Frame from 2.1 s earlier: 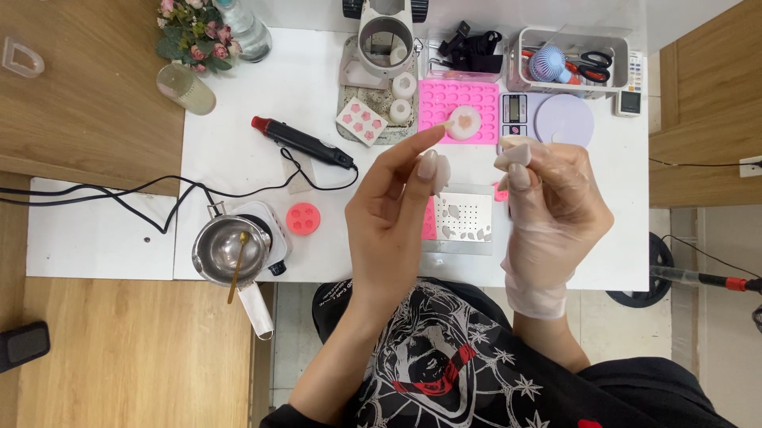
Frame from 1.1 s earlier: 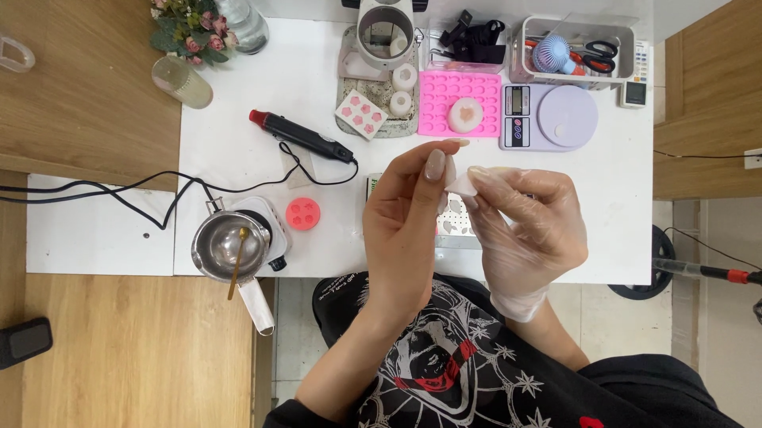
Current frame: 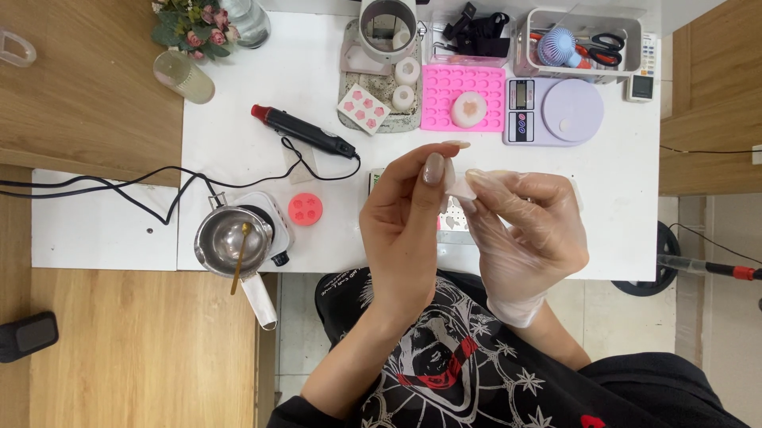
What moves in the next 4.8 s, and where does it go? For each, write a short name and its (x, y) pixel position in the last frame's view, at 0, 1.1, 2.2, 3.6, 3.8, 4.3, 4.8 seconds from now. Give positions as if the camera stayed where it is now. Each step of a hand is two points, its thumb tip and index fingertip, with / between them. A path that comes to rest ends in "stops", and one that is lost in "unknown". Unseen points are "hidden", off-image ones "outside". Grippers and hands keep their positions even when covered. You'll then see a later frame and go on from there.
yellow-handled craft knife: hidden hidden (399, 203) (619, 111) (621, 106) (628, 101) (484, 183)
white wax petal: (449, 174) (449, 188) (327, 204) (584, 103) (583, 107) (572, 107) (572, 107)
white wax petal: (462, 187) (463, 193) (332, 205) (586, 105) (587, 109) (574, 108) (574, 108)
left hand: (433, 167)/(449, 149) (433, 182)/(451, 165) (308, 214)/(316, 200) (420, 174)/(422, 174) (394, 187)/(393, 186) (384, 206)/(384, 206) (288, 254)/(266, 249)
right hand: (461, 198)/(483, 179) (458, 200)/(482, 184) (354, 206)/(351, 190) (582, 101)/(580, 110) (593, 104)/(592, 110) (607, 92)/(605, 99) (479, 155)/(460, 182)

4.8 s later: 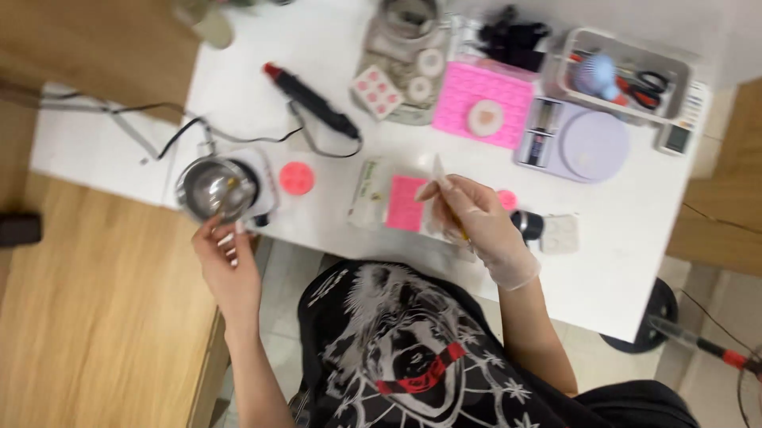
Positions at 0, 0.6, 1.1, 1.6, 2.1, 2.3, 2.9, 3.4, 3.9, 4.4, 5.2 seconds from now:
yellow-handled craft knife: (450, 204) (228, 226) (230, 225) (319, 252) (509, 204) (510, 210) (503, 200) (467, 195) (478, 185) (479, 181) (488, 181)
steel melting pot with white handle: (215, 190) (211, 189) (213, 186) (204, 186) (196, 203) stops
small gold spoon: (224, 202) (215, 204) (216, 204) (209, 205) (200, 220) stops
white wax leaf: (431, 204) (431, 204) (431, 204) (431, 204) (431, 204) (431, 204) (431, 204) (429, 209) (441, 201) (446, 189) (449, 128)
left hand: (240, 228)/(219, 218) (221, 254)/(245, 251) (222, 246)/(244, 258) (216, 250)/(234, 247) (179, 264)/(177, 272) (294, 251)/(288, 253) (378, 264)/(358, 265) (376, 261)/(356, 262) (372, 259)/(356, 258) (369, 260)/(355, 258) (409, 170)/(394, 119)
right hand: (451, 174)/(427, 198) (210, 216)/(223, 237) (217, 216)/(231, 237) (304, 254)/(307, 260) (484, 201)/(495, 207) (488, 201)/(495, 198) (476, 190)/(488, 182) (433, 213)/(445, 188) (445, 201)/(455, 193) (445, 194)/(449, 189) (455, 150)/(438, 154)

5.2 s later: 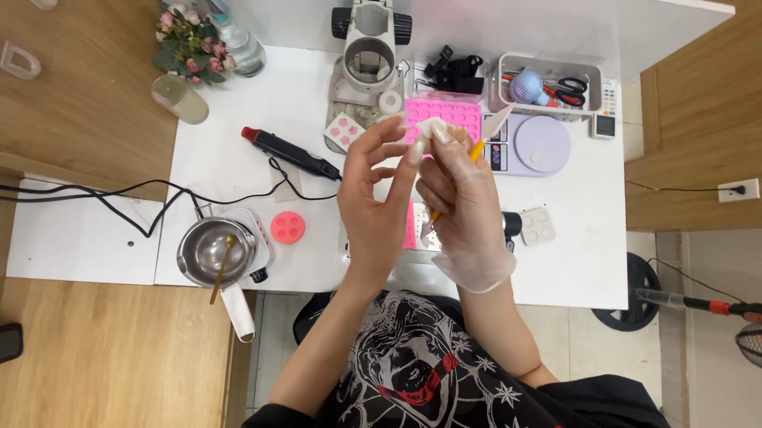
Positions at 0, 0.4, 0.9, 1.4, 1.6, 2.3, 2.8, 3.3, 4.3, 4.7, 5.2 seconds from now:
yellow-handled craft knife: (476, 151) (452, 180) (420, 189) (414, 190) (388, 183) (275, 222) (246, 247) (225, 250) (220, 245) (226, 242) (243, 245)
white wax leaf: (432, 128) (409, 146) (373, 154) (369, 164) (330, 164) (241, 228) (214, 246) (213, 248) (214, 246) (219, 246) (204, 254)
left hand: (415, 155)/(395, 120) (391, 159)/(388, 142) (352, 162)/(361, 149) (348, 168)/(358, 161) (307, 163)/(327, 153) (220, 237)/(237, 225) (193, 258)/(198, 241) (192, 255)/(200, 236) (193, 256)/(201, 236) (197, 257)/(207, 238) (187, 263)/(182, 242)
right hand: (446, 134)/(434, 140) (422, 156)/(401, 161) (376, 169)/(395, 205) (368, 178)/(375, 197) (376, 172)/(340, 200) (271, 212)/(271, 234) (243, 252)/(240, 243) (222, 255)/(213, 238) (219, 250)/(210, 235) (224, 246)/(216, 232) (238, 244)/(240, 238)

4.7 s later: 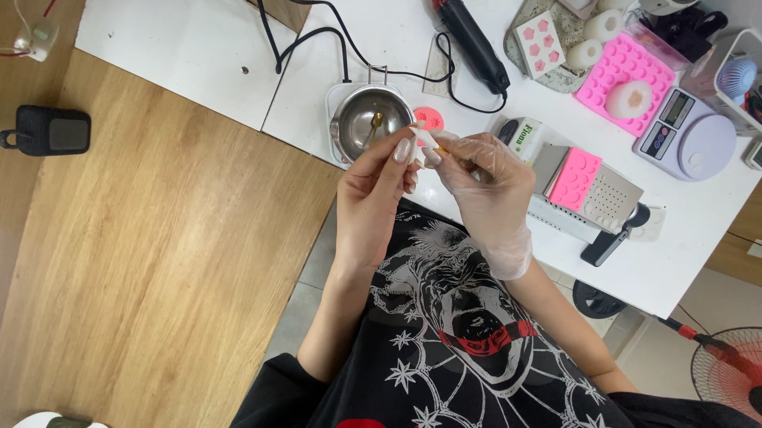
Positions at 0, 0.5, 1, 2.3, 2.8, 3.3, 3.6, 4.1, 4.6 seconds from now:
yellow-handled craft knife: (443, 152) (432, 159) (419, 155) (421, 170) (421, 167) (427, 158) (429, 156) (471, 151) (551, 172)
white wax leaf: (412, 146) (392, 147) (390, 155) (383, 156) (384, 155) (385, 152) (381, 148) (422, 152) (510, 170)
left hand: (402, 152)/(413, 132) (386, 152)/(386, 123) (386, 158)/(390, 133) (378, 160)/(377, 151) (379, 161)/(377, 155) (381, 156)/(379, 147) (379, 155)/(375, 138) (399, 153)/(412, 145) (499, 160)/(501, 157)
right hand: (436, 156)/(438, 135) (431, 155)/(429, 148) (418, 152)/(415, 140) (408, 164)/(416, 157) (409, 162)/(416, 156) (418, 155)/(423, 151) (421, 150)/(426, 153) (446, 148)/(433, 146) (526, 167)/(518, 161)

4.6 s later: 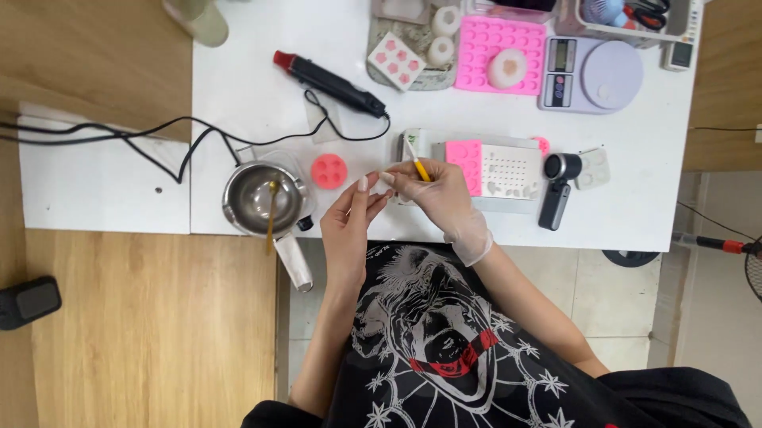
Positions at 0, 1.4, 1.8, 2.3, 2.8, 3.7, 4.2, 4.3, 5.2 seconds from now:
yellow-handled craft knife: (420, 169) (382, 192) (289, 235) (266, 244) (270, 238) (272, 232) (275, 227) (274, 228) (280, 224)
white wax leaf: (382, 184) (334, 210) (259, 230) (249, 234) (250, 233) (245, 234) (245, 236) (230, 242) (231, 226)
left hand: (360, 183)/(373, 175) (327, 222)/(327, 208) (251, 239)/(251, 219) (237, 243)/(243, 223) (238, 239)/(243, 220) (233, 242)/(236, 222) (234, 244)/(235, 226) (224, 250)/(219, 232) (205, 251)/(225, 219)
right hand: (392, 176)/(389, 171) (357, 199)/(351, 212) (280, 231)/(289, 250) (252, 244)/(265, 248) (262, 238)/(275, 244) (260, 231)/(274, 246) (261, 223)/(282, 239) (258, 221)/(278, 241) (268, 220)/(282, 244)

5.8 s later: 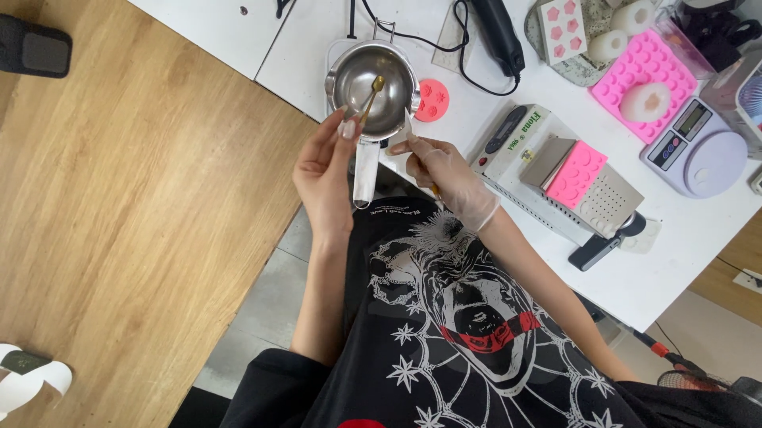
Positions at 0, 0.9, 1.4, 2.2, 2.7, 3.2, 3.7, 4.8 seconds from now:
yellow-handled craft knife: (417, 155) (405, 144) (407, 143) (408, 134) (415, 145) (414, 132) (442, 168) (636, 210)
white wax leaf: (348, 127) (392, 176) (396, 168) (396, 168) (394, 166) (399, 166) (401, 166) (627, 185)
left hand: (346, 134)/(340, 112) (388, 179)/(394, 171) (392, 171)/(395, 160) (392, 171)/(394, 161) (390, 167)/(392, 160) (395, 168)/(396, 161) (397, 168)/(397, 160) (641, 187)/(633, 175)
right hand: (412, 135)/(390, 153) (399, 134)/(396, 163) (403, 137)/(410, 169) (405, 135)/(405, 146) (417, 148)/(412, 154) (412, 140)/(415, 130) (437, 168)/(435, 166) (625, 194)/(613, 182)

